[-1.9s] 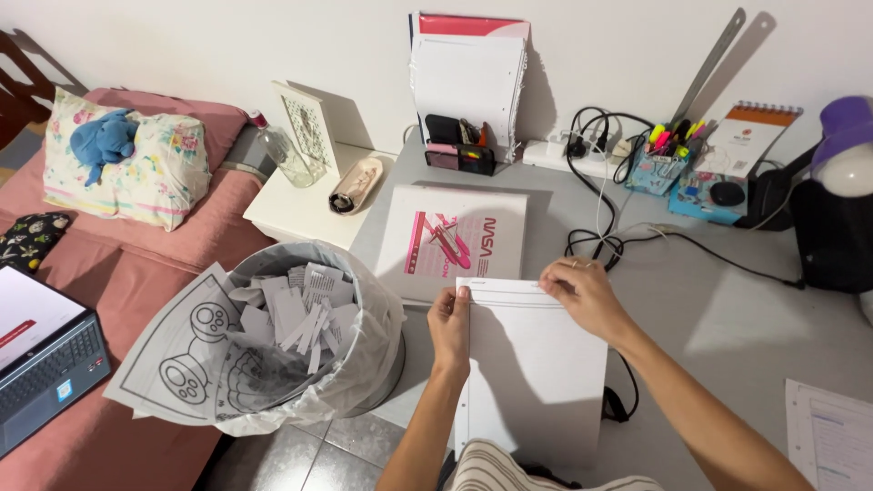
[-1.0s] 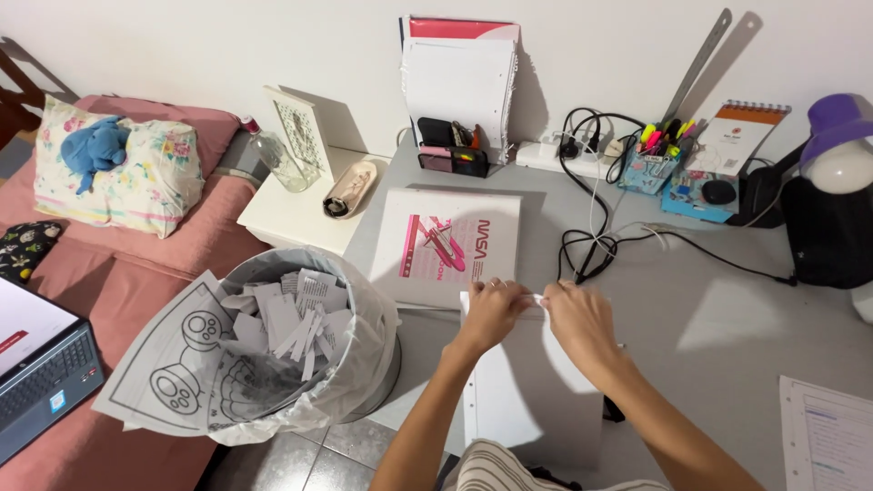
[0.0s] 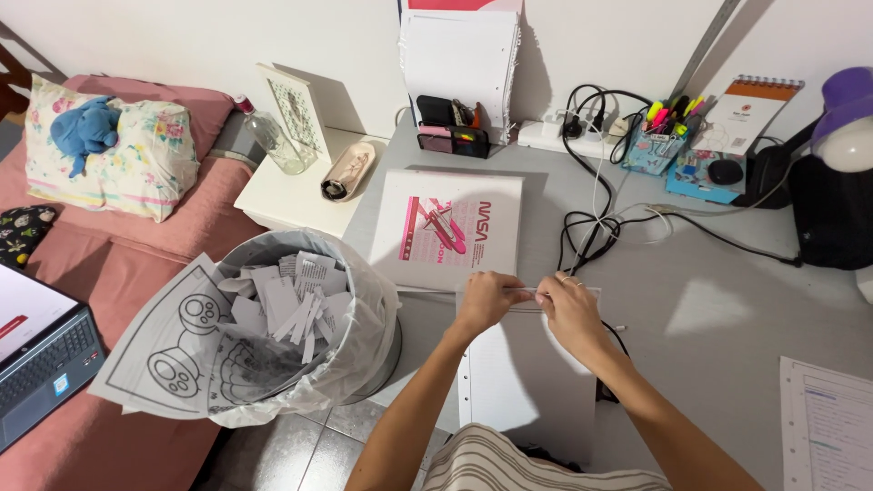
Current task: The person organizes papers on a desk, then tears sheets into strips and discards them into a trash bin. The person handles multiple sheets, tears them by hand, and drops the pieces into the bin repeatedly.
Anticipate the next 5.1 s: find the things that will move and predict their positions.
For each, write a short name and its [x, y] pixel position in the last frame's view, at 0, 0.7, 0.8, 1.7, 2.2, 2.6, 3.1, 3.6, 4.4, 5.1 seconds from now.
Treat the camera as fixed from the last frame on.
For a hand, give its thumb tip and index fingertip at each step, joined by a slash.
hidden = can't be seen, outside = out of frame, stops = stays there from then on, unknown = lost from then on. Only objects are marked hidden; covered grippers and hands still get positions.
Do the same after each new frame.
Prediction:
left hand: [530, 295]/[524, 289] [540, 302]/[538, 297] [541, 303]/[538, 298] [550, 306]/[545, 305] [544, 302]/[538, 298] [540, 303]/[533, 297] [533, 303]/[530, 298] [582, 299]/[582, 299] [539, 310]/[536, 298] [542, 298]/[539, 290]
right hand: [538, 300]/[543, 301] [557, 302]/[558, 310] [557, 306]/[555, 314] [570, 311]/[564, 318] [574, 329]/[567, 332] [605, 268]/[602, 294] [615, 273]/[603, 298] [616, 267]/[611, 290] [378, 268]/[369, 275] [553, 307]/[554, 294]

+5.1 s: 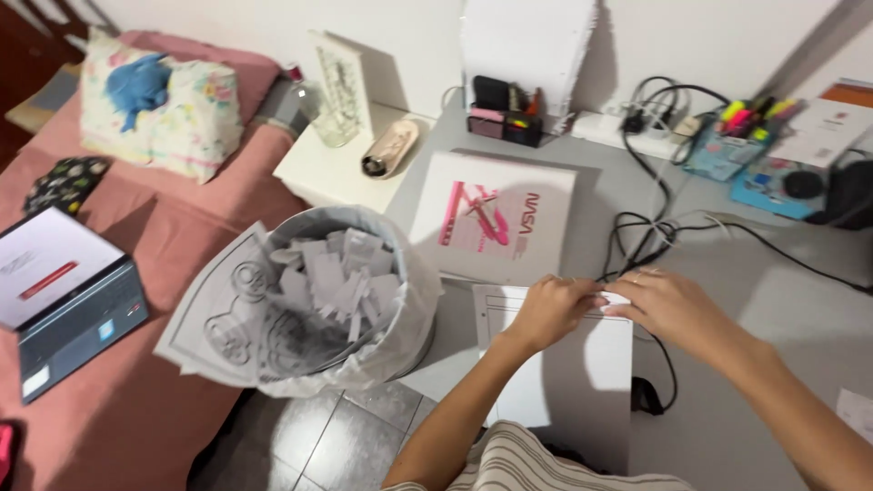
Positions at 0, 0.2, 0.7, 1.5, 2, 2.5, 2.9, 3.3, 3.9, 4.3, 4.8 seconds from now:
white hole-punched notepad with cardboard back: [559, 372] [565, 376] [567, 376] [576, 381] [590, 416] [601, 394] [588, 383] [587, 390] [604, 391] [612, 385] [597, 367]
small white paper scrap: hidden hidden hidden [638, 308] [668, 295] [704, 280] [433, 216] hidden hidden hidden hidden
left hand: [600, 299]/[597, 290] [612, 304]/[607, 295] [609, 303]/[606, 303] [624, 310]/[618, 315] [648, 373]/[654, 379] [685, 351]/[687, 344] [666, 345]/[670, 329] [670, 343]/[666, 325] [579, 323]/[576, 309] [614, 338]/[629, 331] [622, 309]/[623, 298]
right hand: [613, 310]/[614, 296] [647, 303]/[641, 309] [619, 310]/[635, 325] [638, 319]/[635, 343] [757, 269]/[741, 279] [707, 291]/[695, 282] [445, 224]/[448, 239] [474, 223]/[454, 205] [696, 366]/[684, 343] [690, 389]/[709, 371] [672, 331]/[691, 315]

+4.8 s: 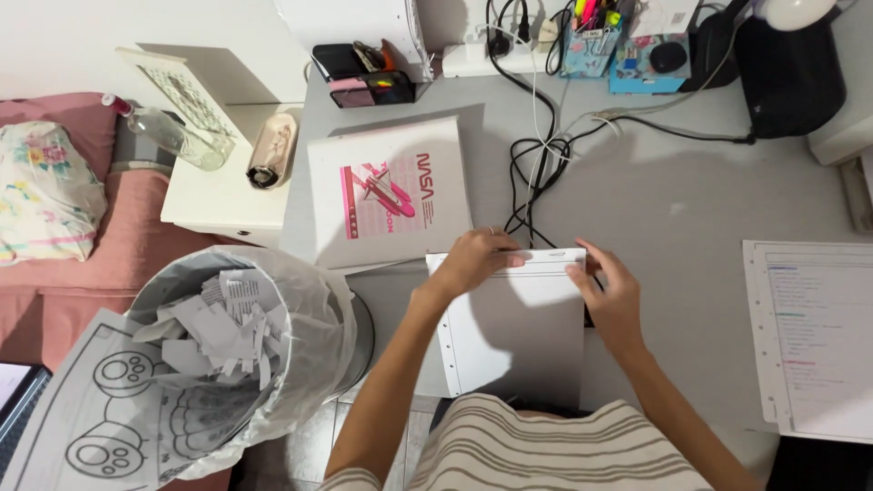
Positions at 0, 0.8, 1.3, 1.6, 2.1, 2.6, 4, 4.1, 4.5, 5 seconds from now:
white hole-punched notepad with cardboard back: [511, 327] [527, 378] [484, 287] [494, 311] [498, 300] [498, 300] [497, 308] [496, 314] [496, 323] [492, 326]
left hand: [519, 260]/[518, 249] [491, 356]/[497, 364] [504, 358]/[482, 377] [501, 355]/[490, 348] [485, 350]/[501, 336] [493, 346]/[506, 341] [480, 253]/[498, 237] [478, 255]/[499, 242] [467, 266]/[497, 252] [463, 277]/[494, 259]
right hand: [567, 269]/[581, 245] [580, 369]/[582, 352] [584, 362]/[591, 351] [568, 350]/[578, 357] [573, 337]/[587, 329] [514, 347]/[527, 336] [553, 251]/[571, 218] [547, 258]/[563, 226] [533, 271]/[551, 237] [530, 275]/[551, 236]

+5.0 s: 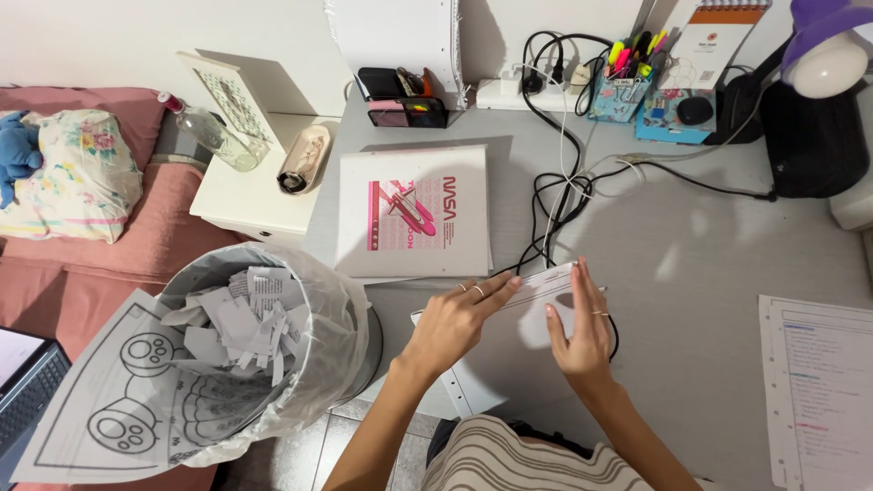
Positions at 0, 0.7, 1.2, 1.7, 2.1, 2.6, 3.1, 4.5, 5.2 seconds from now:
white hole-punched notepad with cardboard back: [510, 349] [520, 351] [520, 357] [525, 360] [529, 369] [537, 380] [526, 358] [521, 364] [542, 365]
small white paper scrap: hidden hidden hidden hidden [599, 280] [614, 293] [623, 299] hidden hidden
left hand: [487, 298]/[518, 285] [544, 286]/[525, 285] [545, 289]/[530, 286] [566, 284]/[547, 285] [577, 296]/[555, 299] [585, 306]/[566, 310] [551, 291]/[563, 275] [522, 295]/[561, 284] [558, 301]/[554, 299]
right hand: [550, 304]/[576, 268] [575, 289]/[592, 266] [569, 287]/[584, 284] [582, 286]/[591, 290] [587, 299]/[592, 310] [595, 309]/[591, 325] [630, 310]/[613, 296] [606, 305]/[606, 294] [565, 298]/[567, 296]

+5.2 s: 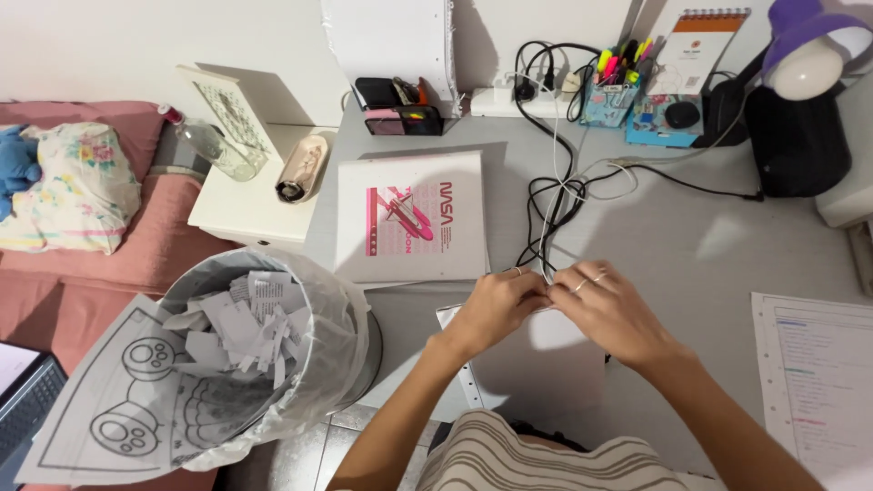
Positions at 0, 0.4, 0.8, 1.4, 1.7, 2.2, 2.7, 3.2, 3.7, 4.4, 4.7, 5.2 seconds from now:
white hole-punched notepad with cardboard back: [532, 360] [521, 360] [523, 359] [524, 355] [524, 354] [550, 357] [554, 358] [559, 370] [547, 372] [533, 389] [542, 407] [555, 407]
small white paper scrap: hidden hidden hidden hidden hidden hidden [568, 274] [603, 250] [559, 236] hidden hidden hidden
left hand: [546, 297]/[541, 296] [535, 291]/[527, 294] [530, 293]/[529, 301] [529, 292]/[520, 287] [542, 288]/[520, 281] [566, 272]/[568, 267] [564, 282]/[560, 271] [567, 297]/[564, 290] [550, 298]/[546, 287] [537, 321]/[530, 320] [554, 347]/[541, 338] [574, 363]/[555, 355]
right hand: [552, 294]/[554, 293] [545, 284]/[550, 296] [550, 290]/[553, 302] [550, 277]/[559, 279] [559, 262]/[571, 263] [562, 248]/[572, 256] [567, 254]/[575, 264] [625, 235]/[626, 247] [566, 220]/[569, 221] [420, 282]/[406, 263] [586, 349]/[573, 325] [595, 359]/[602, 351]

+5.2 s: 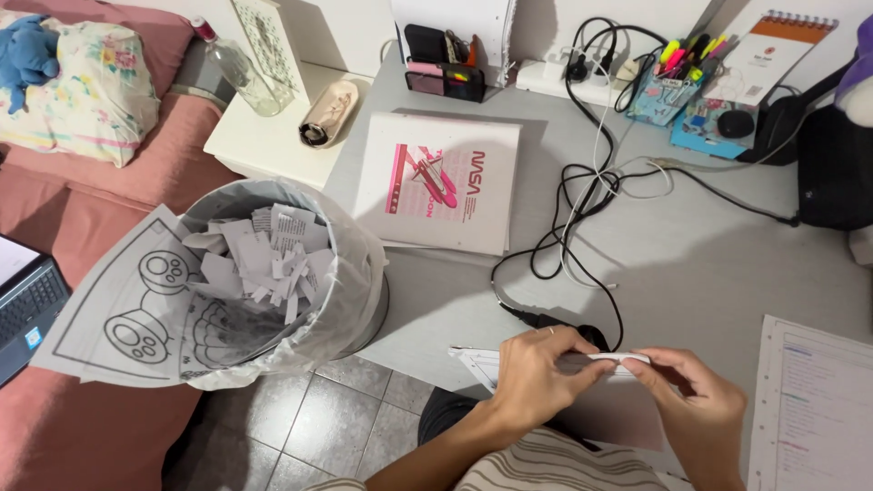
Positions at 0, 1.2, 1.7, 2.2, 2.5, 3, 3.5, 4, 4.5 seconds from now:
white hole-punched notepad with cardboard back: [580, 402] [601, 360] [585, 400] [578, 429] [570, 443] [561, 444] [549, 267] [546, 256] [547, 258]
left hand: [611, 362]/[590, 351] [646, 443]/[634, 418] [633, 430]/[611, 400] [646, 468]/[591, 434] outside/[584, 454] outside/[577, 458] [612, 307]/[582, 317] [602, 295]/[583, 301] [596, 291]/[589, 293]
right hand: [630, 362]/[637, 355] [669, 476]/[679, 458] [655, 429]/[634, 422] [650, 455]/[639, 456] [650, 487]/[630, 470] [657, 489]/[636, 478] [621, 323]/[629, 312] [609, 295]/[616, 294] [611, 295]/[617, 296]

